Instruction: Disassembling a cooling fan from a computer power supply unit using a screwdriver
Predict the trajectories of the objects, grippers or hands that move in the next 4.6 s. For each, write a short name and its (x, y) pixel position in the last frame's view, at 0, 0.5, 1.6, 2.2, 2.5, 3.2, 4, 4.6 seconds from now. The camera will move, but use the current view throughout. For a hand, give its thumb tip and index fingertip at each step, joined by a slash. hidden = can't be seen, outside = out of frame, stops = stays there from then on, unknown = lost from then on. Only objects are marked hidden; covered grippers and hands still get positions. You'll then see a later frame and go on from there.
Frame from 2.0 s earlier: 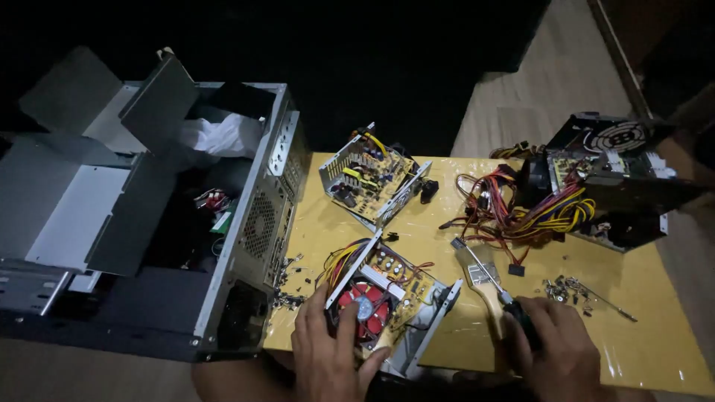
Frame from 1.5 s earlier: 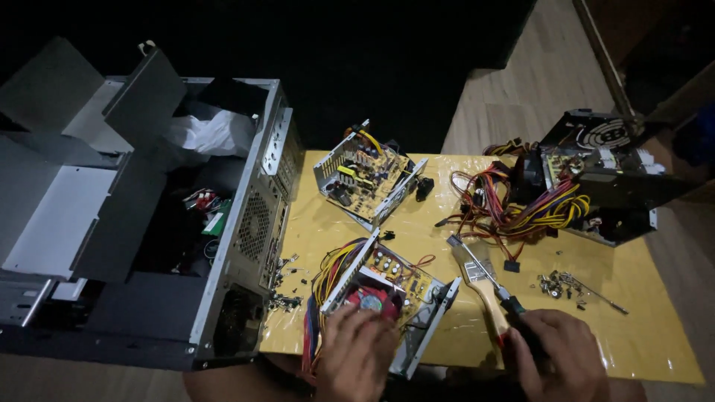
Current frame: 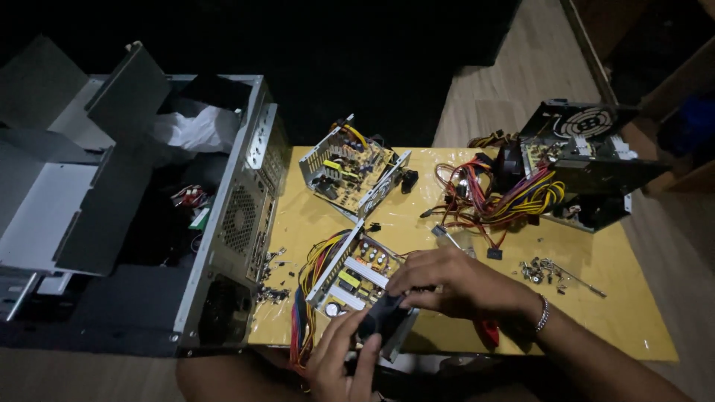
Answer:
black cooling fan with red blades: (383, 317) (394, 315) (364, 316) (363, 306) (365, 296) (356, 285) (376, 310) (393, 324)
left hand: (373, 335)/(369, 312) (394, 337)/(386, 317) (330, 327)/(334, 308) (323, 303)/(339, 304) (343, 323)/(351, 294) (354, 304)/(345, 290) (370, 338)/(363, 304) (387, 333)/(390, 321)
right hand: (400, 308)/(387, 297) (427, 289)/(411, 277) (398, 278)/(388, 275) (405, 315)/(381, 287) (391, 308)/(390, 292) (386, 320)/(392, 288) (393, 307)/(372, 288) (424, 307)/(399, 291)

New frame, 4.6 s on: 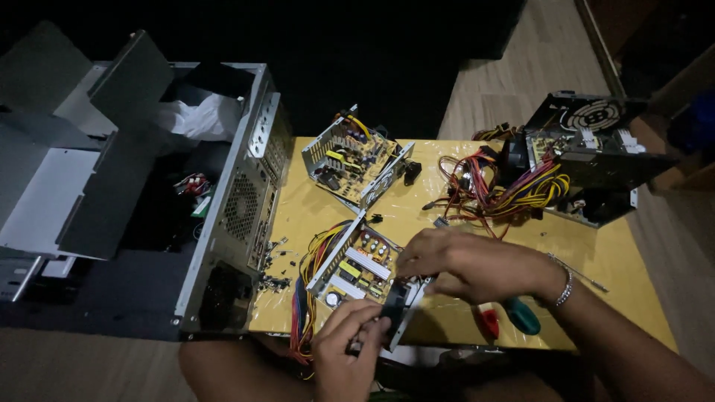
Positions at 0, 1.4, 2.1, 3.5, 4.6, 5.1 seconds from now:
black cooling fan with red blades: (391, 312) (395, 301) (387, 302) (376, 287) (356, 292) (388, 247)
left hand: (384, 321)/(387, 309) (382, 302)/(387, 303) (367, 290)/(372, 293) (354, 290)/(357, 292) (303, 279)/(289, 270) (300, 269)/(288, 248)
right hand: (422, 296)/(397, 279) (428, 227)/(422, 225) (471, 291)/(470, 283) (395, 299)/(392, 296) (380, 284)/(364, 271) (414, 241)/(415, 235)

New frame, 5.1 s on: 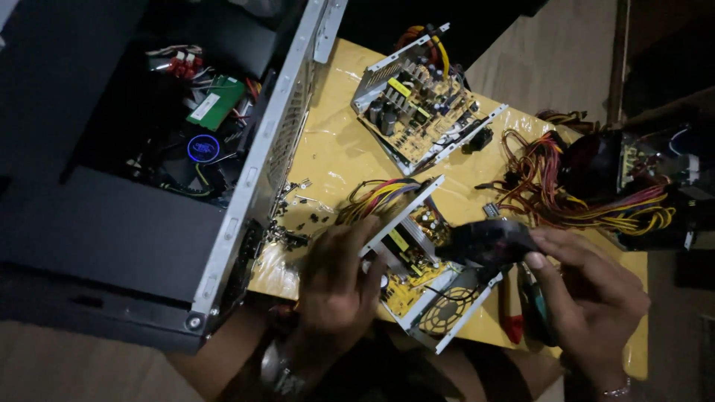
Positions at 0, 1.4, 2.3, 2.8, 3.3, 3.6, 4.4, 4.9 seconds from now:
black cooling fan with red blades: (488, 243) (487, 248) (465, 296) (442, 282) (448, 288) (465, 291) (455, 315) (460, 318)
open grey power supply with silver heatsinks: (427, 268) (420, 258) (419, 255) (418, 251) (419, 252) (416, 248) (422, 262) (425, 263)
left hand: (385, 254)/(373, 221) (444, 298)/(447, 286) (435, 286)/(433, 271) (441, 273)/(418, 259) (454, 363)/(439, 294) (448, 327)/(441, 294) (462, 287)/(460, 265) (475, 295)/(467, 256)
right hand: (533, 250)/(538, 243) (533, 253)/(536, 243) (535, 307)/(499, 293) (495, 312)/(465, 272) (480, 298)/(465, 277) (532, 281)/(518, 270) (517, 283)/(518, 249) (523, 294)/(520, 257)

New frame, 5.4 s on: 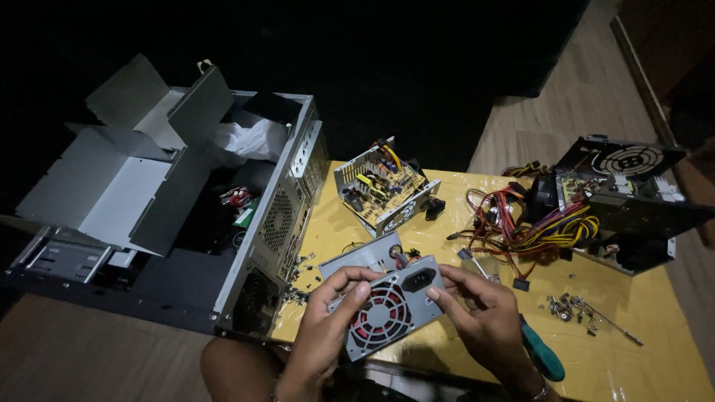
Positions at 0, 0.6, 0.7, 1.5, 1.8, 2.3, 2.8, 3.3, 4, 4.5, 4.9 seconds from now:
black cooling fan with red blades: (378, 315) (378, 313) (379, 313) (384, 317) (387, 320) (386, 307) (384, 307) (385, 308) (384, 304) (387, 304) (397, 312)
open grey power supply with silver heatsinks: (380, 294) (378, 291) (379, 290) (380, 289) (383, 289) (390, 279) (388, 277) (387, 279) (386, 282) (387, 280) (378, 278)
left hand: (369, 284)/(377, 281) (376, 283)/(385, 275) (376, 284)/(385, 276) (382, 288)/(393, 277) (385, 292)/(399, 281) (378, 283)/(388, 271) (379, 281)/(388, 269) (380, 279)/(389, 270) (377, 271)/(391, 262) (380, 272)/(393, 262) (390, 292)/(399, 274)
right hand: (431, 291)/(431, 267) (430, 291)/(433, 265) (431, 290)/(432, 265) (434, 294)/(435, 267) (436, 295)/(436, 275) (572, 322)/(571, 314) (557, 302)/(553, 292) (553, 301)/(554, 297) (553, 311)/(550, 306) (485, 337)/(496, 314) (413, 308)/(423, 294)

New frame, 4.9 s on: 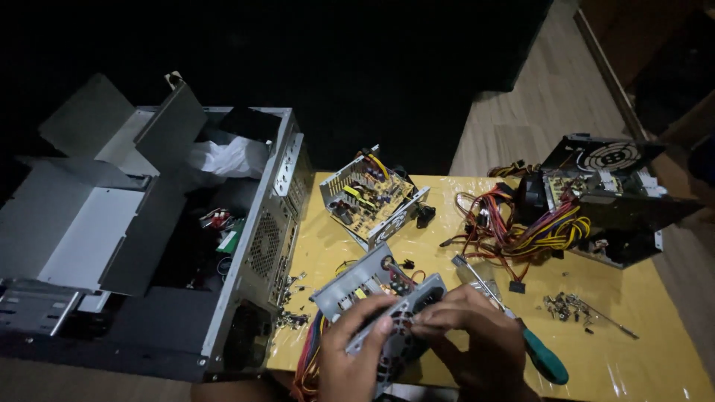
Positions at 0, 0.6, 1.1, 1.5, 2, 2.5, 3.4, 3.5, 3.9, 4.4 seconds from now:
black cooling fan with red blades: (397, 341) (402, 342) (395, 328) (394, 332) (397, 335) (398, 337) (403, 344) (404, 344) (420, 346) (435, 349)
open grey power supply with silver heatsinks: (374, 306) (382, 302) (393, 297) (389, 302) (390, 305) (390, 307) (390, 309) (391, 309) (394, 311) (402, 314)
green-handled screwdriver: (520, 325) (520, 325) (509, 316) (494, 337) (485, 338) (487, 341) (505, 353) (511, 357) (516, 367) (535, 371)
small fan screw: (411, 320) (409, 313) (407, 307) (406, 302) (400, 305) (401, 307) (419, 304) (420, 309) (429, 319) hidden
left hand: (388, 320)/(395, 299) (394, 319)/(404, 321) (385, 300)/(393, 299) (386, 304)/(392, 303) (387, 307)/(395, 306) (390, 309)/(397, 309) (397, 322)/(398, 298) (399, 320)/(400, 300) (421, 332)/(419, 310) (438, 340)/(434, 322)
right hand: (414, 336)/(423, 322) (429, 340)/(438, 336) (509, 345)/(518, 317) (527, 370)/(524, 334) (501, 357)/(500, 331) (503, 357)/(502, 335) (560, 376)/(533, 355) (531, 380)/(517, 387) outside/(539, 367) outside/(566, 357)

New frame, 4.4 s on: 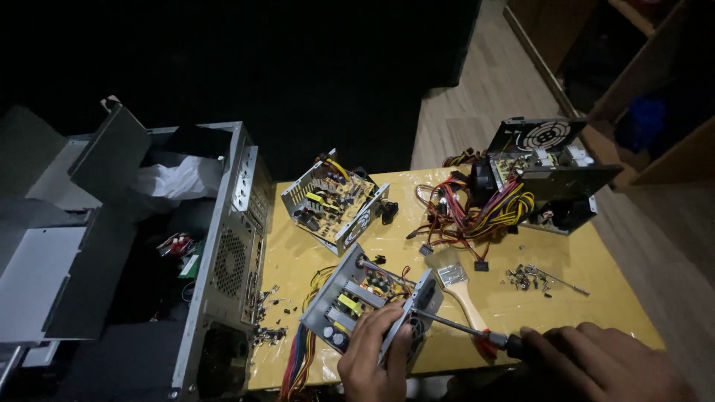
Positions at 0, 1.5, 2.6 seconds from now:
open grey power supply with silver heatsinks: (370, 307) (376, 306) (387, 294)
left hand: (406, 326)/(402, 310) (414, 324)/(411, 314) (438, 325)/(433, 313)
right hand: (555, 384)/(525, 323) (520, 373)/(512, 330) (516, 355)/(517, 343)

